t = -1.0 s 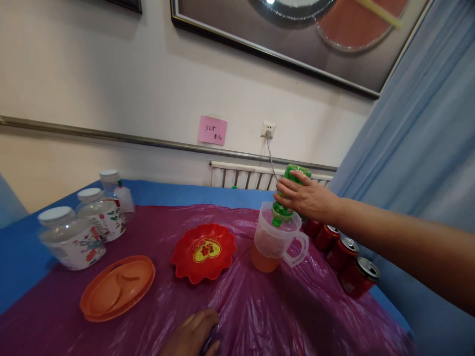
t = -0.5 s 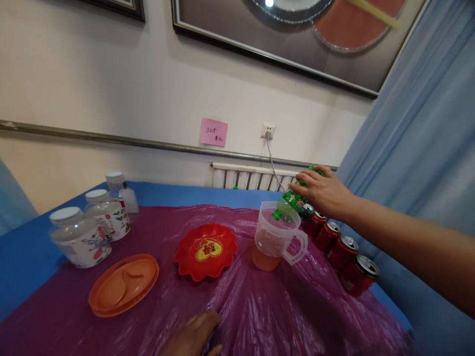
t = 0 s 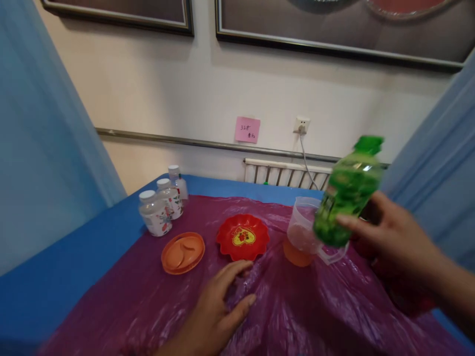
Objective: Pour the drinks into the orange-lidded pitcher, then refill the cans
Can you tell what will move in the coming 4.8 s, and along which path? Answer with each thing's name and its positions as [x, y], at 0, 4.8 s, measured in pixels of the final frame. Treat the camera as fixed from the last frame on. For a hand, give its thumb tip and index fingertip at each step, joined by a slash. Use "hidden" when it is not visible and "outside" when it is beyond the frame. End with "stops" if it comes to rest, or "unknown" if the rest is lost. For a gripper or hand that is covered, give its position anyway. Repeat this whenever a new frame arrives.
green plastic tea bottle: [347, 193] [136, 226]
right hand: [336, 217]/[337, 197] [310, 204]/[303, 204]

